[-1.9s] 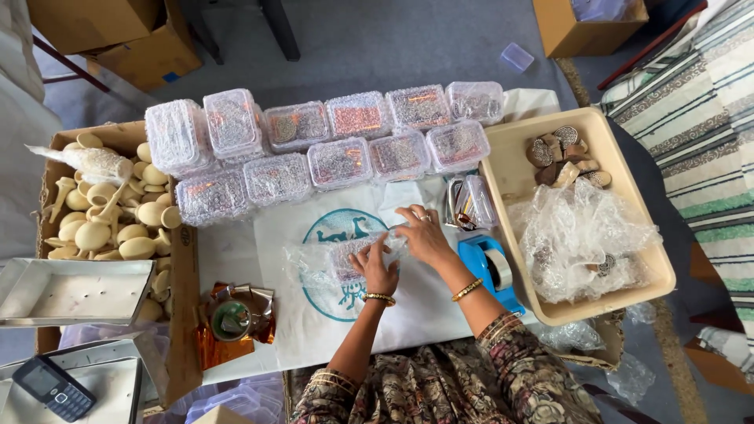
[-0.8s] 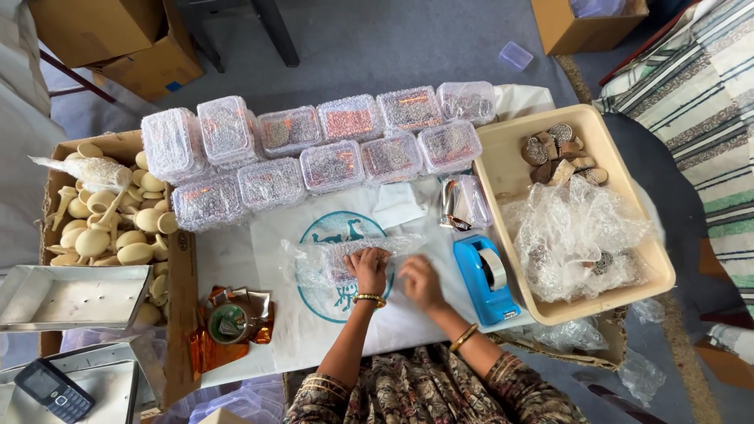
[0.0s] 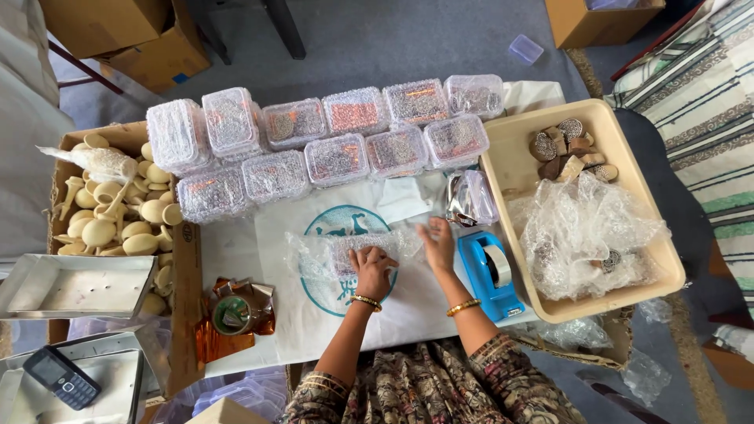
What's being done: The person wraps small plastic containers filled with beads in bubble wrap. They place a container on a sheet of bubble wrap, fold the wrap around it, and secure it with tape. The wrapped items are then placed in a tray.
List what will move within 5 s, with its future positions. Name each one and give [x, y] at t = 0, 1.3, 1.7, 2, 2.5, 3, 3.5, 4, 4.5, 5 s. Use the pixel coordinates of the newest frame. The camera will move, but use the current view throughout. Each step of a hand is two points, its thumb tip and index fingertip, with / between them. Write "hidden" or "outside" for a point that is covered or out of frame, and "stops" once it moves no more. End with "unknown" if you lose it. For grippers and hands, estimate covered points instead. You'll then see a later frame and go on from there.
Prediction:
small clear plastic container of beads: [358, 254] [355, 253] [344, 250] [340, 256] [341, 254] [344, 253] [351, 255] [349, 256] stops
sheet of bubble wrap: [353, 254] [342, 252] [333, 250] [337, 255] [335, 254] [335, 253] [341, 255] stops
left hand: [386, 272]/[396, 267] [353, 262]/[358, 250] [344, 273]/[340, 266] [331, 281]/[311, 281] [314, 266]/[310, 260] [288, 272]/[301, 256] [312, 268]/[321, 261] [331, 271]/[333, 258] [363, 270]/[342, 243] [348, 285]/[337, 252]
right hand: [416, 226]/[430, 220] [375, 256]/[365, 244] [363, 255]/[353, 237] [328, 276]/[338, 247] [340, 262]/[337, 256] [336, 274]/[329, 269] [340, 280]/[333, 278] [353, 267]/[342, 246] [366, 255]/[354, 225] [362, 261]/[351, 229]

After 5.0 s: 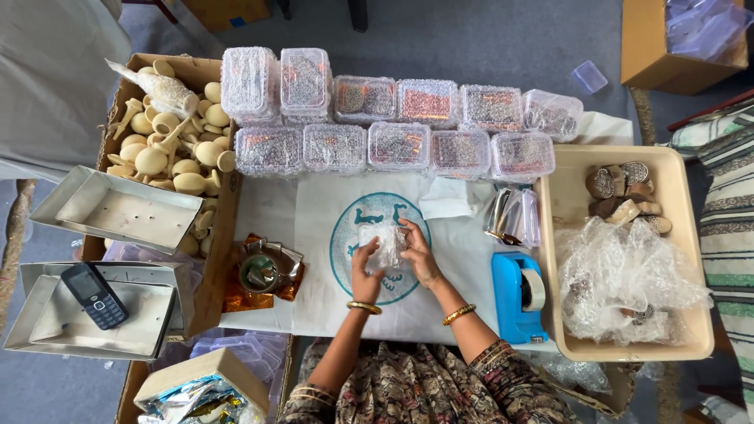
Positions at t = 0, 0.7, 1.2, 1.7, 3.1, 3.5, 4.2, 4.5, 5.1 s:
sheet of bubble wrap: [384, 246] [381, 239] [377, 243] [380, 245] [393, 245] [399, 243] [400, 239] [397, 243] [399, 248]
left hand: [381, 274]/[378, 238] [369, 251]/[369, 247] [368, 260]/[368, 252] [384, 267]/[382, 243] [393, 256]/[401, 238] [387, 248]/[389, 228] [388, 244]/[387, 233] [387, 237]/[384, 240] [392, 241]/[397, 237]
right hand: [403, 255]/[398, 219] [390, 264]/[389, 252] [388, 254]/[396, 250] [395, 246]/[400, 236] [398, 261]/[411, 241] [404, 261]/[431, 237] [405, 253]/[417, 233] [404, 253]/[416, 233] [410, 254]/[412, 241]

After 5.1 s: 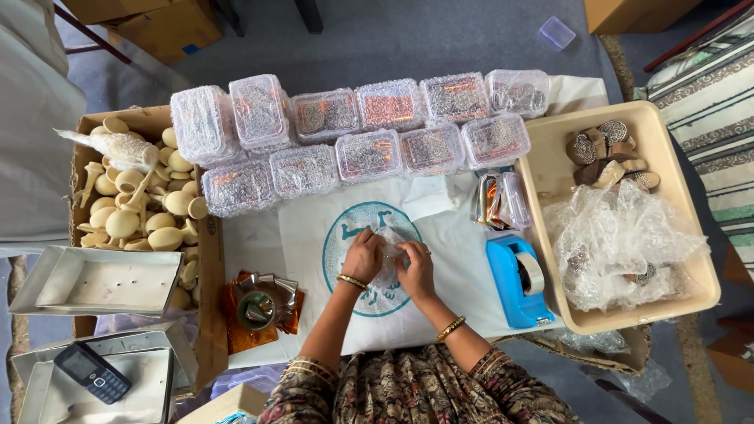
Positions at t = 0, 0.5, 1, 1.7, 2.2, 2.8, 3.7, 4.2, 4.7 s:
left hand: [378, 248]/[382, 244] [387, 264]/[383, 245] [392, 262]/[383, 242] [397, 266]/[383, 241] [397, 267]/[383, 241] [395, 267]/[381, 241] [394, 267]/[381, 241] [385, 261]/[387, 253] [386, 260]/[385, 254]
right hand: [397, 258]/[397, 246] [400, 253]/[395, 245] [400, 260]/[399, 252] [414, 240]/[413, 244] [412, 244]/[416, 238] [421, 246]/[416, 242] [396, 254]/[400, 245] [398, 251]/[399, 245] [403, 248]/[401, 246]

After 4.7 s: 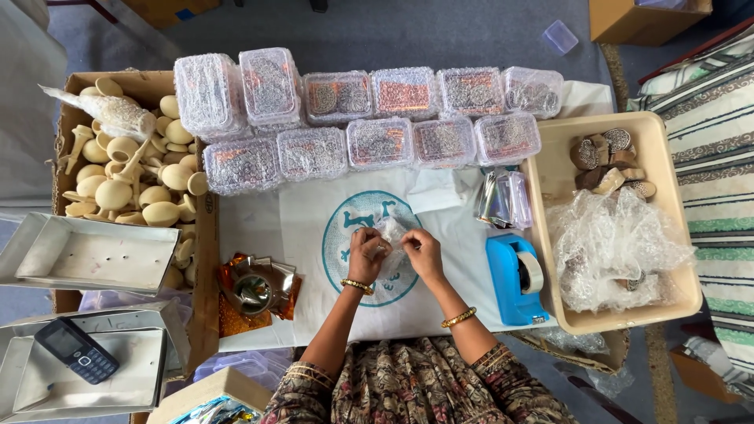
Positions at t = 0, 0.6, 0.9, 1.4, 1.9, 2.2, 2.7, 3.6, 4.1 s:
left hand: [387, 253]/[387, 248] [396, 259]/[386, 230] [394, 258]/[390, 232] [394, 256]/[388, 224] [387, 249]/[381, 218] [388, 243]/[375, 222] [383, 242]/[380, 228] [382, 242]/[383, 234] [383, 239]/[378, 238]
right hand: [405, 243]/[403, 241] [398, 244]/[402, 241] [397, 242]/[401, 241] [417, 205]/[418, 205] [401, 239]/[401, 241] [404, 239]/[405, 241] [406, 238]/[406, 240] [404, 240]/[401, 240] [405, 241]/[399, 232]

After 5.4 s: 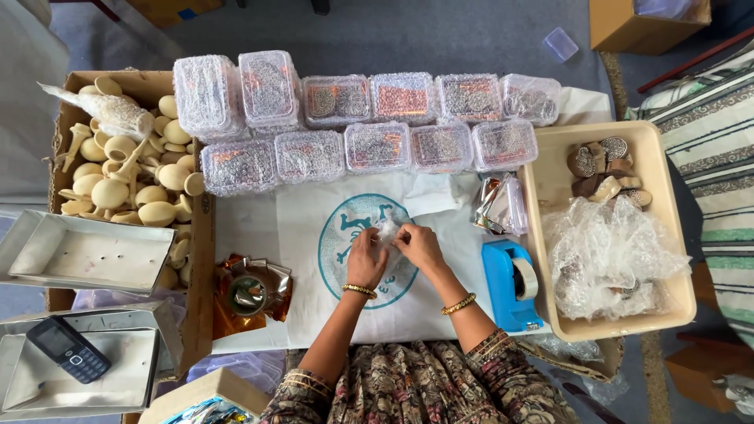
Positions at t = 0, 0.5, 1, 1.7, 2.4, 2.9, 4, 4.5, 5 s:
small clear plastic container of beads: [384, 237] [383, 237] [384, 240] [376, 247] [378, 232] [376, 249] [378, 253] [387, 247] [393, 255]
sheet of bubble wrap: [386, 234] [387, 237] [387, 239] [376, 246] [377, 228] [376, 248] [378, 250] [387, 239] [396, 253]
left hand: [384, 249]/[377, 231] [384, 250]/[381, 233] [385, 250]/[386, 232] [359, 261]/[362, 240] [359, 267]/[377, 235] [355, 243]/[354, 228] [378, 269]/[370, 237] [353, 261]/[373, 237] [393, 264]/[397, 239]
right hand: [392, 241]/[399, 238] [395, 233]/[398, 232] [394, 231]/[405, 229] [406, 260]/[390, 237] [401, 263]/[383, 234] [391, 244]/[395, 228] [388, 258]/[402, 227] [412, 254]/[412, 242] [414, 268]/[413, 243]

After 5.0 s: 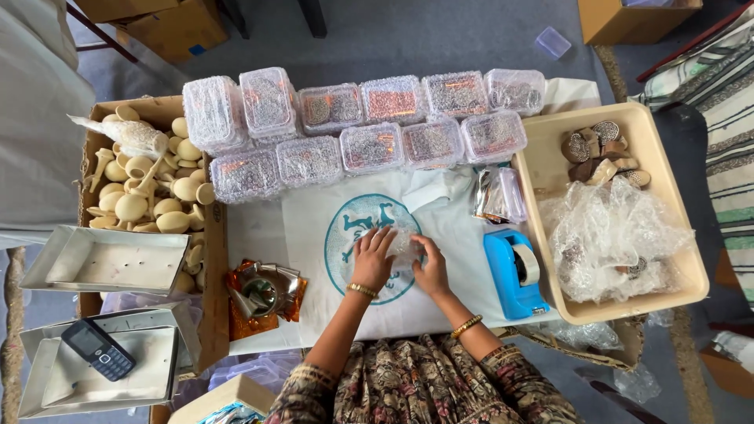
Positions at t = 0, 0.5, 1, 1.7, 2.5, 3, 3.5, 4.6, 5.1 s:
small clear plastic container of beads: [392, 249] [391, 252] [383, 249] [386, 247] [389, 245] [389, 248] [391, 248] [382, 255] [375, 233]
sheet of bubble wrap: [396, 246] [393, 252] [370, 247] [391, 247] [377, 241] [385, 243] [379, 251] [379, 261] [378, 266]
left hand: [393, 257]/[395, 232] [382, 253]/[386, 253] [376, 267]/[385, 257] [349, 232]/[361, 224] [379, 250]/[392, 241] [379, 243]/[380, 228] [392, 299]/[396, 292] [372, 288]/[353, 237] [372, 282]/[343, 236]
right hand: [415, 260]/[412, 236] [416, 265]/[401, 241] [390, 261]/[394, 239] [390, 282]/[383, 285] [418, 218]/[421, 218] [399, 256]/[402, 223] [393, 238]/[393, 226] [391, 264]/[389, 232] [387, 243]/[380, 221]

